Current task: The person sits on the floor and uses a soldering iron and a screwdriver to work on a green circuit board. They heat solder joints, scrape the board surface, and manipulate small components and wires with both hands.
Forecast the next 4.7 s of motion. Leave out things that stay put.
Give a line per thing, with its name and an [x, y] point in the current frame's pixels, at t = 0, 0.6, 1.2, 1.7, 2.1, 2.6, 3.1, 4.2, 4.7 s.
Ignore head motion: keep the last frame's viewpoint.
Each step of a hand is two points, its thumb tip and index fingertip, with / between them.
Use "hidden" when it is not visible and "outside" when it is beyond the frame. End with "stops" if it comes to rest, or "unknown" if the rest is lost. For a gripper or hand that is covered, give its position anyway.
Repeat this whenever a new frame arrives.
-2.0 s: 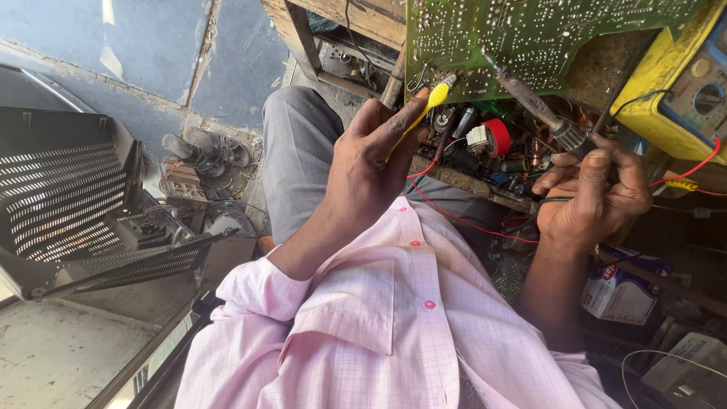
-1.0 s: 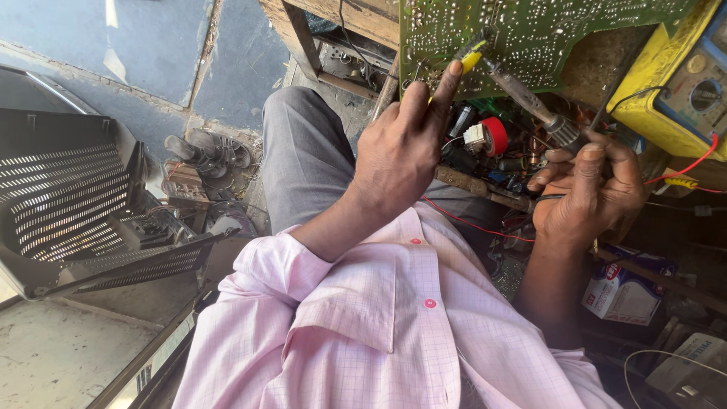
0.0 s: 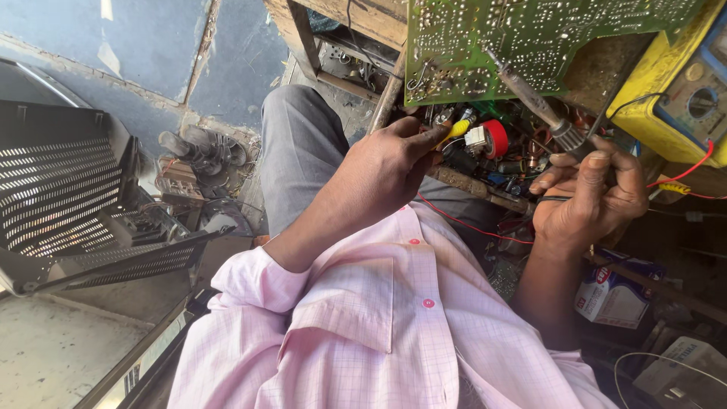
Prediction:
yellow toothbrush: [448, 137] [445, 132] [433, 123] [465, 64] [470, 100] [465, 144] [443, 141] [441, 132] [470, 64]
soldering iron: [559, 126] [556, 126] [556, 124] [554, 124] [624, 130] [564, 133] [557, 125] [555, 122] [566, 126]
left hand: [437, 159]/[452, 126] [436, 155]/[452, 116] [423, 143]/[438, 103] [440, 119]/[460, 56] [423, 145]/[467, 85] [451, 168]/[473, 140] [432, 163]/[450, 134] [428, 153]/[447, 114] [434, 131]/[472, 65]
right hand: [602, 153]/[590, 147] [595, 152]/[587, 144] [596, 150]/[586, 143] [591, 145]/[583, 142] [665, 178]/[629, 178] [608, 161]/[591, 158] [596, 151]/[587, 146] [594, 143]/[583, 140] [616, 162]/[597, 153]

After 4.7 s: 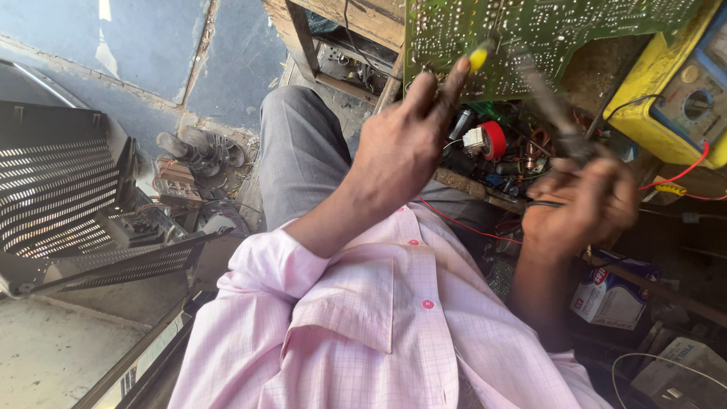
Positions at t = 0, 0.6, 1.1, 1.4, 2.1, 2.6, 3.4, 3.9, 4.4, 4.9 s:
yellow toothbrush: [470, 66] [466, 160] [438, 144] [436, 139] [464, 68] [468, 78] [444, 128] [465, 67] [453, 129] [438, 142]
soldering iron: [565, 127] [578, 136] [548, 128] [549, 126] [571, 130] [565, 133] [546, 127] [560, 131] [560, 134] [545, 128]
left hand: [434, 131]/[472, 66] [448, 178]/[472, 150] [425, 165]/[444, 132] [425, 162]/[442, 125] [425, 122]/[459, 66] [428, 131]/[457, 86] [424, 153]/[444, 115] [428, 124]/[458, 61] [430, 150]/[451, 115] [419, 165]/[440, 138]
right hand: [613, 163]/[595, 154] [619, 167]/[597, 159] [586, 154]/[584, 146] [585, 151]/[582, 142] [612, 162]/[598, 160] [606, 165]/[594, 157] [582, 151]/[578, 143] [601, 164]/[589, 156] [601, 165]/[593, 152] [584, 154]/[581, 145]

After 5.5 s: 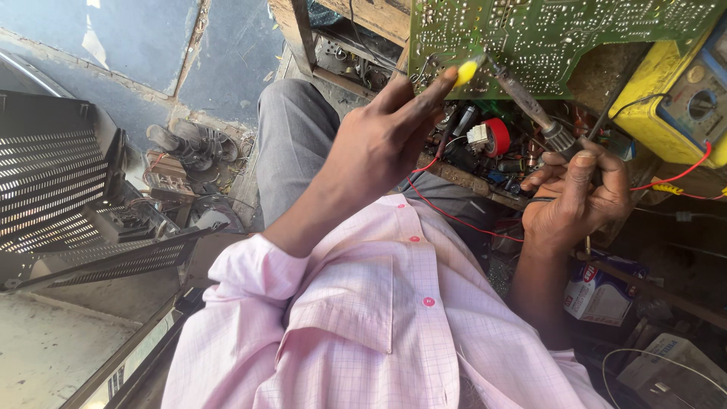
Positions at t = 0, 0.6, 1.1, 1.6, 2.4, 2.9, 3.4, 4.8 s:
yellow toothbrush: [457, 80] [474, 165] [387, 129] [422, 140] stops
soldering iron: [550, 128] [703, 168] hidden hidden hidden hidden hidden hidden
left hand: [436, 121]/[451, 69] [441, 173]/[475, 145] [467, 180]/[489, 147] [369, 148]/[375, 127] [339, 133]/[342, 111] [335, 131]/[338, 112] [332, 131]/[334, 113] [293, 115]/[290, 94]
right hand: [585, 153]/[581, 145] [712, 233]/[687, 233] outside outside [666, 115]/[677, 117] [673, 117]/[679, 137] [694, 132]/[704, 127] outside

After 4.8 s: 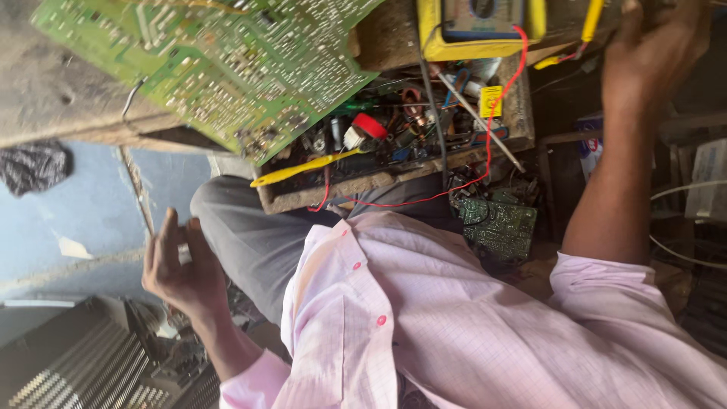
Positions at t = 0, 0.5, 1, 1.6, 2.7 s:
soldering iron: hidden hidden hidden [246, 89] [238, 102]
bent grey solder wire: [131, 99] [131, 99] [143, 76] [126, 71] [128, 64]
left hand: [190, 219]/[172, 208] [169, 141]/[104, 130] [155, 89]/[131, 74] [134, 84]/[117, 69] [136, 80]/[122, 67]

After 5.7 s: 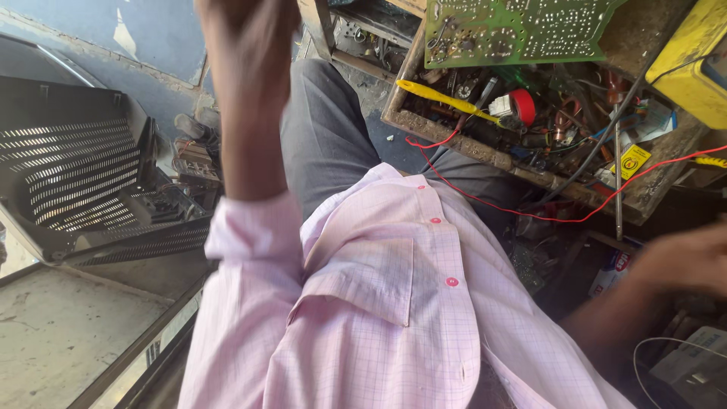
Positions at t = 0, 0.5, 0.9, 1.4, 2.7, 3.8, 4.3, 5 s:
yellow toothbrush: [448, 101] [448, 101] [448, 101] [448, 101] [448, 101] [448, 101] [448, 101] [490, 84]
small black electronic component: hidden [464, 107] [478, 82] [500, 83] [516, 102] [513, 103] [482, 94] [484, 121]
test probe with black wire: hidden [479, 106] [497, 126] [522, 116] [522, 117] [516, 114] [468, 115] [488, 135]
test probe with red wire: [463, 119] [463, 119] [463, 119] hidden hidden hidden hidden [504, 138]

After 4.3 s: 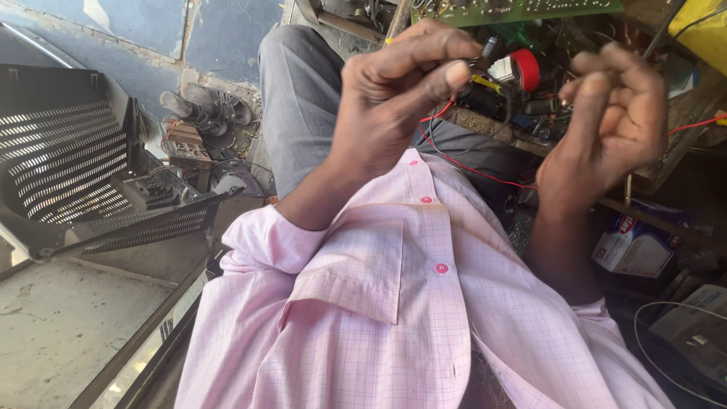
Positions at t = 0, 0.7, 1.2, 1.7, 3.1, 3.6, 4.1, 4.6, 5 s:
yellow toothbrush: [477, 80] [482, 51] hidden hidden hidden hidden hidden hidden hidden
small black electronic component: [473, 64] [475, 97] [486, 101] [498, 108] stops
test probe with black wire: [457, 91] [481, 113] [491, 117] [503, 124] stops
test probe with red wire: hidden [504, 110] [553, 116] [525, 125] [520, 122] stops
left hand: [465, 77]/[473, 63] [463, 106]/[474, 94] [473, 112]/[487, 100] [484, 119]/[497, 102] stops
right hand: [584, 75]/[596, 51] [485, 110]/[496, 103] [554, 133]/[564, 109] [514, 127]/[530, 108] [510, 127]/[524, 109] stops

